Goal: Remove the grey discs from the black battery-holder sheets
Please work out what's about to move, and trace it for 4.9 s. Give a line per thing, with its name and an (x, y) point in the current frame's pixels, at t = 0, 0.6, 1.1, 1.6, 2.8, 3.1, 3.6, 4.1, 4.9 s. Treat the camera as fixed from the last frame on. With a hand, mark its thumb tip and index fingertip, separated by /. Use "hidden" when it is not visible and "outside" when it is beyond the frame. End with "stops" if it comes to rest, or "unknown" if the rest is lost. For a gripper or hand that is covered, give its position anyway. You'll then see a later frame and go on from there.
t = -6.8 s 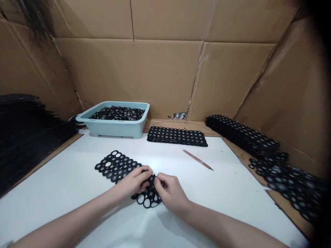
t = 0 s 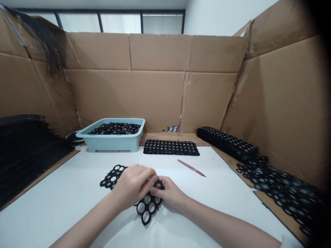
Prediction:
black perforated battery-holder sheet: (142, 194) (133, 183) (143, 187) (134, 184) (138, 181) (136, 182) (140, 185) (135, 182) (141, 187)
left hand: (153, 177)/(153, 178) (154, 181)/(156, 180) (139, 166)/(141, 171) (153, 181)/(153, 184) (148, 176)/(147, 183) (154, 182)/(153, 189) (133, 162)/(135, 171) (148, 179)/(150, 184) (133, 162)/(136, 167)
right hand: (150, 193)/(149, 189) (150, 189)/(149, 188) (153, 184)/(151, 183) (154, 184)/(155, 187) (153, 182)/(156, 180) (153, 181)/(157, 181) (151, 183)/(153, 186) (150, 186)/(150, 188) (149, 185)/(148, 191)

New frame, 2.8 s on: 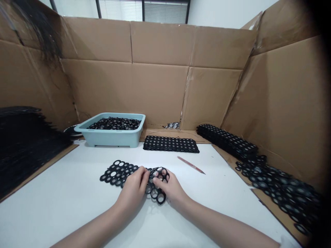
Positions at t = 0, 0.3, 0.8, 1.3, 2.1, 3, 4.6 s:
black perforated battery-holder sheet: (139, 176) (136, 178) (140, 181) (136, 177) (142, 182) (143, 182) (145, 180)
left hand: (148, 172)/(147, 179) (155, 178)/(153, 185) (134, 158)/(135, 167) (149, 175)/(150, 180) (134, 158)/(136, 163) (144, 162)/(145, 165) (136, 158)/(138, 164)
right hand: (153, 178)/(156, 176) (154, 178)/(158, 177) (152, 179)/(154, 182) (150, 182)/(150, 183) (150, 181)/(148, 187) (153, 178)/(151, 181) (150, 184)/(151, 186)

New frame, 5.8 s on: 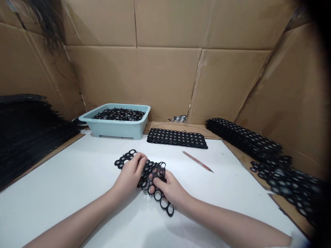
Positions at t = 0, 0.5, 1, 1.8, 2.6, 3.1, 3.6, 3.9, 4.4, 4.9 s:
black perforated battery-holder sheet: (147, 176) (147, 179) (145, 182) (150, 172) (151, 170) (152, 171) (152, 171) (152, 171) stops
left hand: (144, 157)/(146, 161) (154, 169)/(155, 175) (140, 153)/(143, 161) (135, 149)/(137, 158) (159, 178)/(155, 180) (135, 154)/(138, 161) (153, 169)/(151, 180) (158, 173)/(155, 178) (154, 166)/(155, 180) (147, 160)/(146, 171)
right hand: (153, 179)/(151, 179) (150, 177)/(151, 183) (152, 177)/(151, 185) (162, 163)/(161, 170) (158, 171)/(162, 171) unknown

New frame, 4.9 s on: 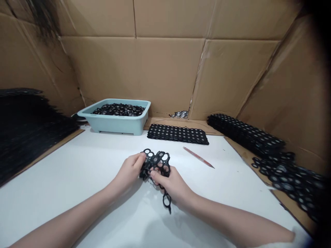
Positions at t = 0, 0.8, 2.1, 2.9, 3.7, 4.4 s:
black perforated battery-holder sheet: (155, 167) (149, 193) (151, 200) (152, 197) stops
left hand: (146, 155)/(146, 166) (150, 160)/(148, 168) (150, 161)/(147, 168) (153, 164)/(149, 173) stops
right hand: (152, 172)/(155, 177) (152, 179)/(145, 192) (148, 183)/(145, 186) (149, 183)/(150, 186) (151, 182)/(149, 185) (149, 182)/(149, 182)

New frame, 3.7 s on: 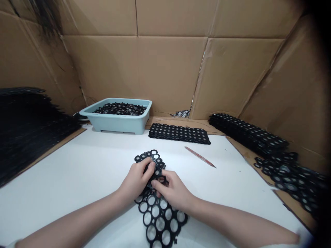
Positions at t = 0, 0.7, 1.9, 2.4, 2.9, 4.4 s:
black perforated battery-holder sheet: (156, 197) (155, 197) (156, 196) (155, 198) (155, 196) (148, 200)
bunch of grey discs: hidden hidden hidden (131, 149) hidden (138, 152)
left hand: (155, 162)/(150, 173) (155, 161)/(152, 173) (161, 173)/(157, 174) (136, 141)/(138, 151) (157, 165)/(153, 172) (138, 143)/(140, 151)
right hand: (153, 181)/(151, 184) (151, 180)/(151, 181) (153, 178)/(153, 184) (152, 179)/(157, 188) (154, 178)/(152, 185) (153, 191)/(144, 190)

